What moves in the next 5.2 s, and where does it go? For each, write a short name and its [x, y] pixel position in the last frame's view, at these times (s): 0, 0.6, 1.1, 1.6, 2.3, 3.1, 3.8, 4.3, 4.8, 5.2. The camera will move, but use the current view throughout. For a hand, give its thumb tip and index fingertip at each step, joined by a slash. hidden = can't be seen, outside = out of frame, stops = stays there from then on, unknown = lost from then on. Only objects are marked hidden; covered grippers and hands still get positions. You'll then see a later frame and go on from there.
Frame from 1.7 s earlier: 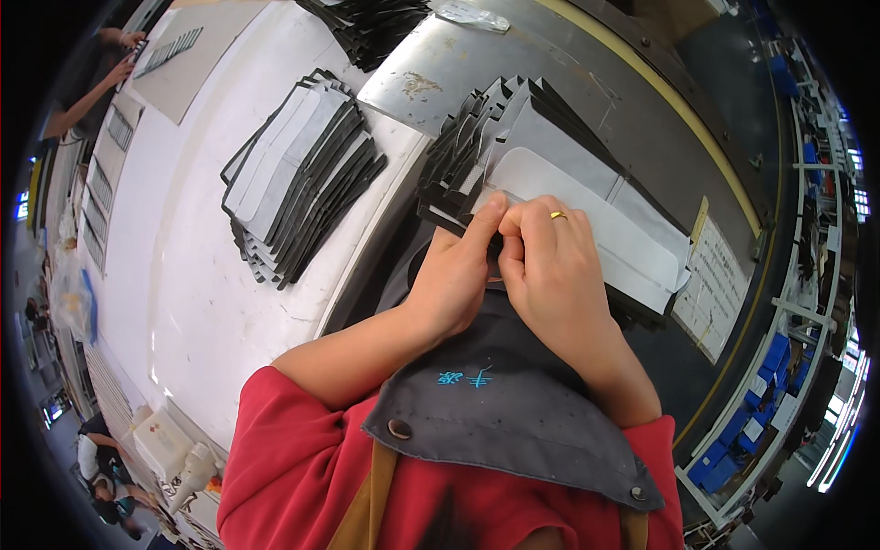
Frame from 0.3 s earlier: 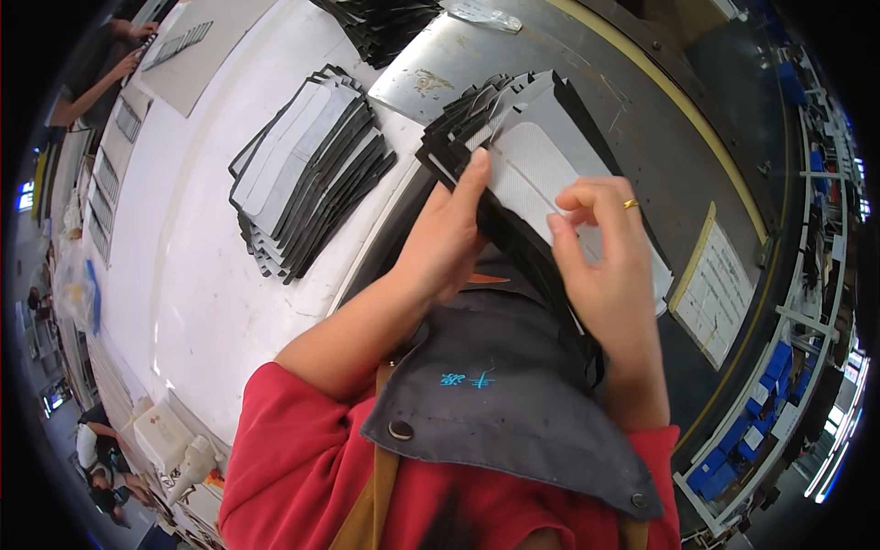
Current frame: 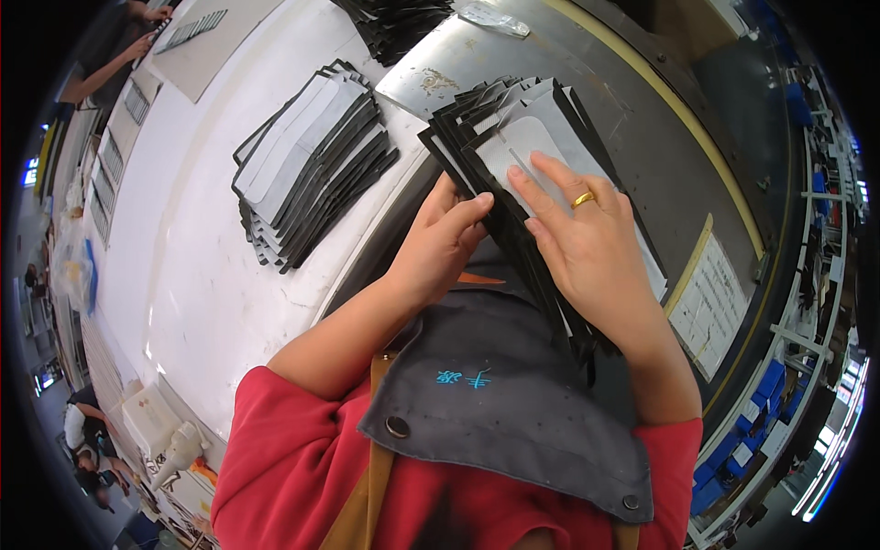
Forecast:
stack of black-edged gray fabric panels: [539, 206] [540, 204] [537, 204] [553, 209] [693, 268] [683, 248] [685, 256] [684, 262] stops
left hand: [484, 191]/[494, 159] [471, 179]/[482, 165] [475, 172]/[482, 173] [483, 164]/[494, 173] [629, 205]/[658, 215] [607, 234]/[632, 239] [611, 235]/[631, 231] [601, 227]/[614, 225] [616, 205]/[622, 165] [611, 231]/[632, 236]
right hand: [541, 226]/[517, 179] [531, 225]/[510, 175] [528, 225]/[509, 174] [541, 234]/[538, 185] [638, 267]/[654, 250] [646, 267]/[662, 254] [648, 257]/[658, 248] [643, 239]/[647, 240] [641, 268]/[646, 248] [638, 280]/[654, 267]

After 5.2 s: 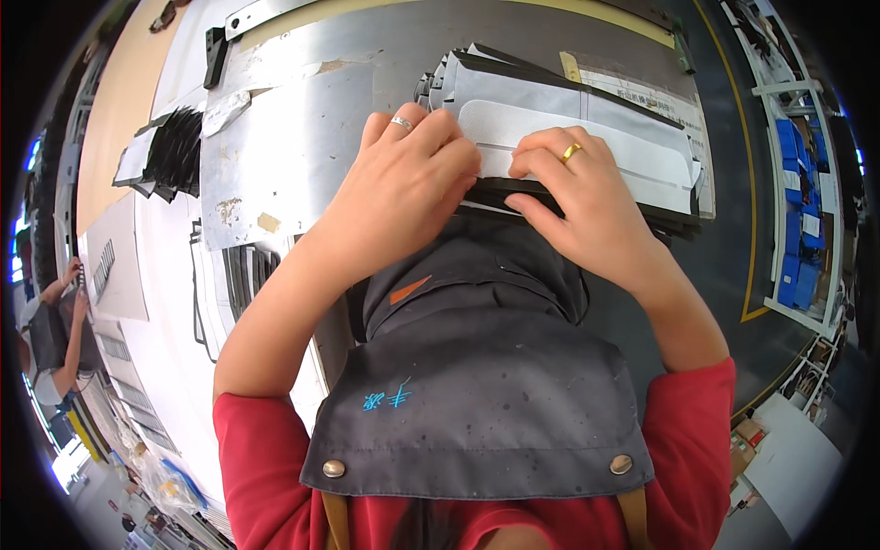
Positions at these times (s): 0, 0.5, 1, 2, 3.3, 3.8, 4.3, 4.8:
left hand: [453, 179]/[471, 167] [452, 184]/[470, 170] [466, 194]/[476, 186] [474, 189]/[488, 175] [484, 208]/[497, 222] [470, 175]/[504, 204] [469, 177]/[497, 210] [489, 175]/[510, 202]
right hand: [520, 200]/[522, 176] [495, 185]/[504, 177] [505, 192]/[513, 193] [525, 174]/[518, 166] [533, 188]/[520, 172] [539, 214]/[515, 185] [530, 220]/[507, 194] [529, 207]/[519, 192]

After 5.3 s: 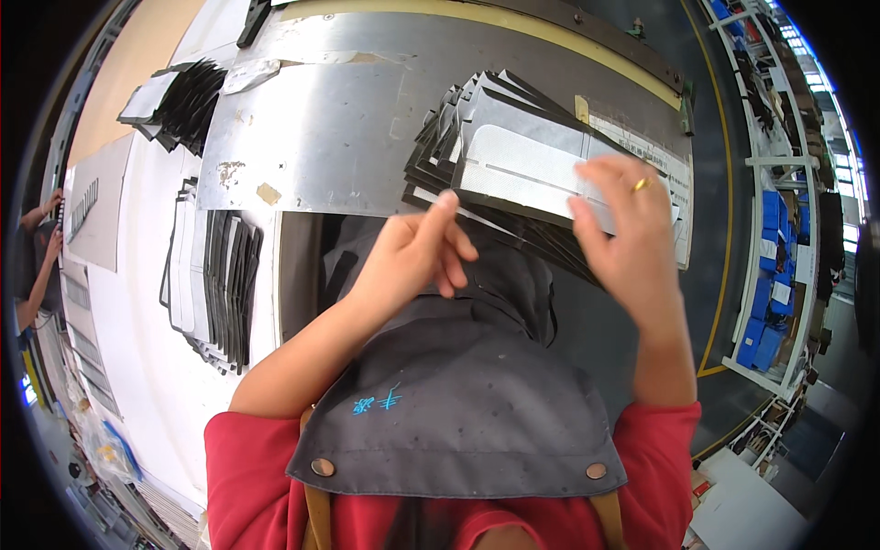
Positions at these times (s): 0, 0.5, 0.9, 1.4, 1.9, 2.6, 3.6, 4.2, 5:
stack of black-edged gray fabric panels: [536, 168] [487, 205] [191, 180] [151, 110] [154, 99] stops
thick stack of black-edged gray fabric panels: [210, 280] [210, 280] [210, 280] [210, 280] [210, 280] [203, 265] [71, 260] [241, 173] [269, 170]
black-edged gray fabric panel: hidden hidden hidden hidden hidden hidden [138, 391] [138, 391] [204, 288]
left hand: [449, 193]/[470, 255] [444, 207]/[470, 226] [177, 173]/[189, 155] [141, 106]/[132, 116] [193, 326]/[194, 342] [186, 310]/[175, 312] [71, 358]/[43, 331] [132, 208]/[178, 187] [198, 316]/[180, 332]
right hand: [574, 199]/[587, 173] [507, 164]/[526, 145] [257, 91]/[266, 57] [382, 99]/[368, 88] [344, 145]/[322, 139] [354, 182]/[339, 177] [217, 144]/[231, 63] [314, 79]/[345, 72] [443, 33]/[443, 13]

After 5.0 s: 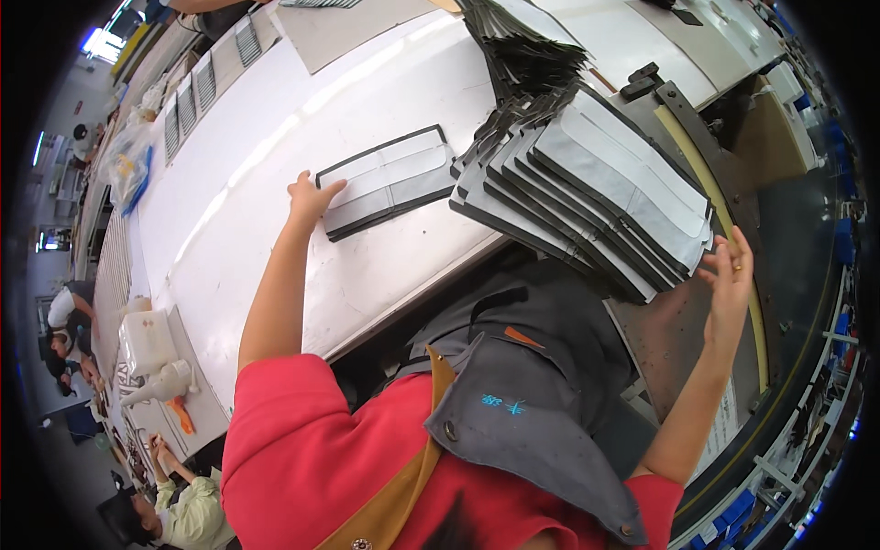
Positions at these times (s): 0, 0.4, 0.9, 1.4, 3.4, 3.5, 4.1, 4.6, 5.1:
black-edged gray fabric panel: [389, 181] [356, 115] [797, 289] [754, 261] [736, 259] [736, 258] [742, 261] [742, 264] [731, 273]
left hand: [343, 185]/[308, 176] [294, 95]/[289, 85] [637, 95]/[646, 60] [619, 107]/[623, 98] [699, 226]/[707, 199] [699, 226]/[707, 199] [695, 223]/[707, 205] [690, 220]/[705, 205] [693, 211]/[711, 197]
right hand: [719, 248]/[725, 230] [730, 275]/[734, 252] [738, 254]/[747, 236] [718, 248]/[721, 247] [728, 299]/[742, 290] [728, 299]/[742, 290] [730, 297]/[739, 286] [728, 298]/[740, 285] [725, 307]/[738, 295]

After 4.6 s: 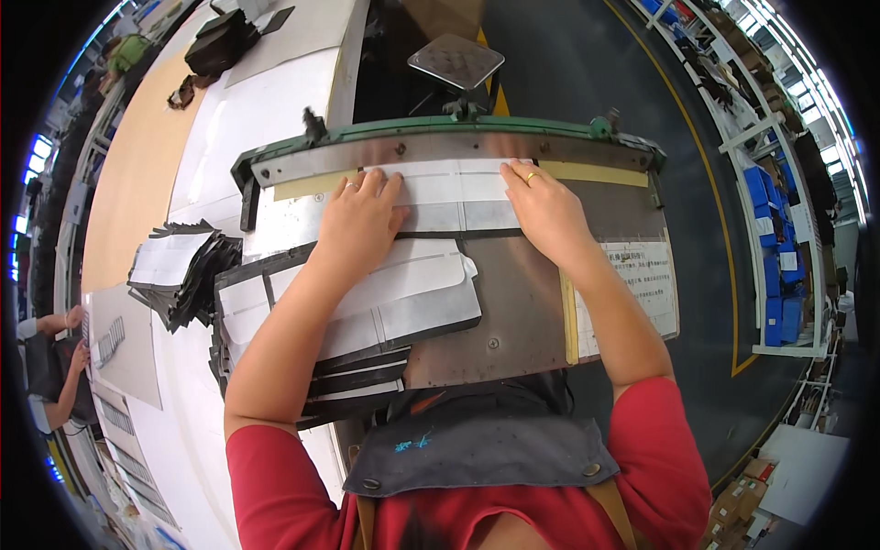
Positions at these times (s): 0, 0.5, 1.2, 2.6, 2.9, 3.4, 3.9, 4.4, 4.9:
black-edged gray fabric panel: [457, 197] [466, 211] [467, 218] [424, 181] [421, 182] [422, 191] [422, 194] [429, 195] [422, 194]
left hand: [399, 210]/[396, 178] [393, 199]/[392, 164] [394, 204]/[408, 175] [390, 205]/[389, 185] [394, 209]/[390, 179] [403, 220]/[392, 177] [402, 217]/[393, 175] [377, 184]/[365, 152] [369, 187]/[348, 162]
right hand: [512, 193]/[508, 168] [517, 206]/[515, 180] [540, 197]/[538, 190] [444, 216]/[462, 233] [475, 200]/[470, 171] [476, 199]/[468, 172] [477, 198]/[469, 175] [389, 171]/[379, 159] [519, 164]/[526, 166]

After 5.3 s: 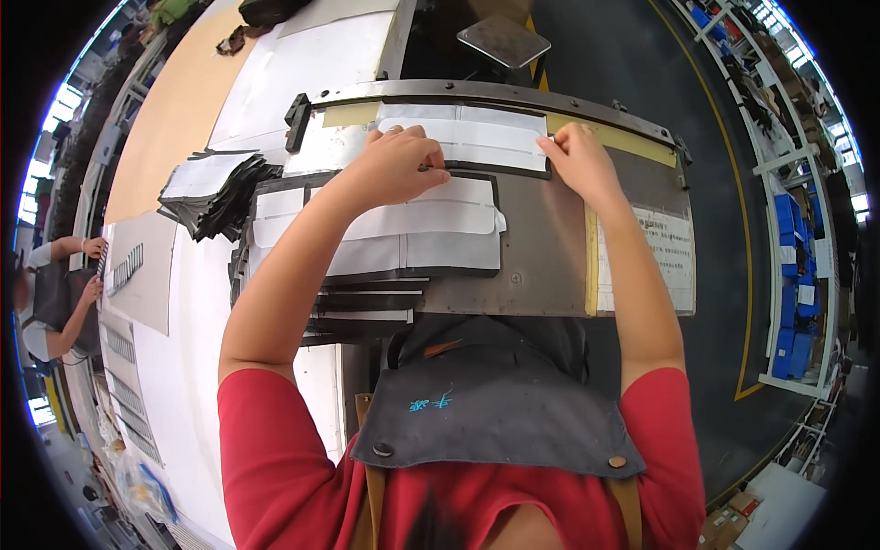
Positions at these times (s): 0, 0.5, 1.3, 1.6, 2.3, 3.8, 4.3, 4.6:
black-edged gray fabric panel: [459, 139] [622, 210] stops
black-edged gray fabric panel: [396, 225] [393, 231] [444, 132] [443, 137] [447, 133] [444, 145] stops
left hand: [441, 179]/[428, 174] [443, 188]/[444, 174] [408, 145]/[409, 124] [399, 140]/[402, 115] [399, 138]/[406, 112] [390, 138]/[387, 115] [398, 134]/[379, 104] [398, 137]/[372, 101]
right hand: [551, 138]/[561, 144] [692, 219]/[698, 213] [511, 126]/[514, 112] [511, 137]/[507, 114] [511, 144]/[503, 122] [467, 121]/[466, 118] [525, 130]/[515, 116] [473, 133]/[462, 112]

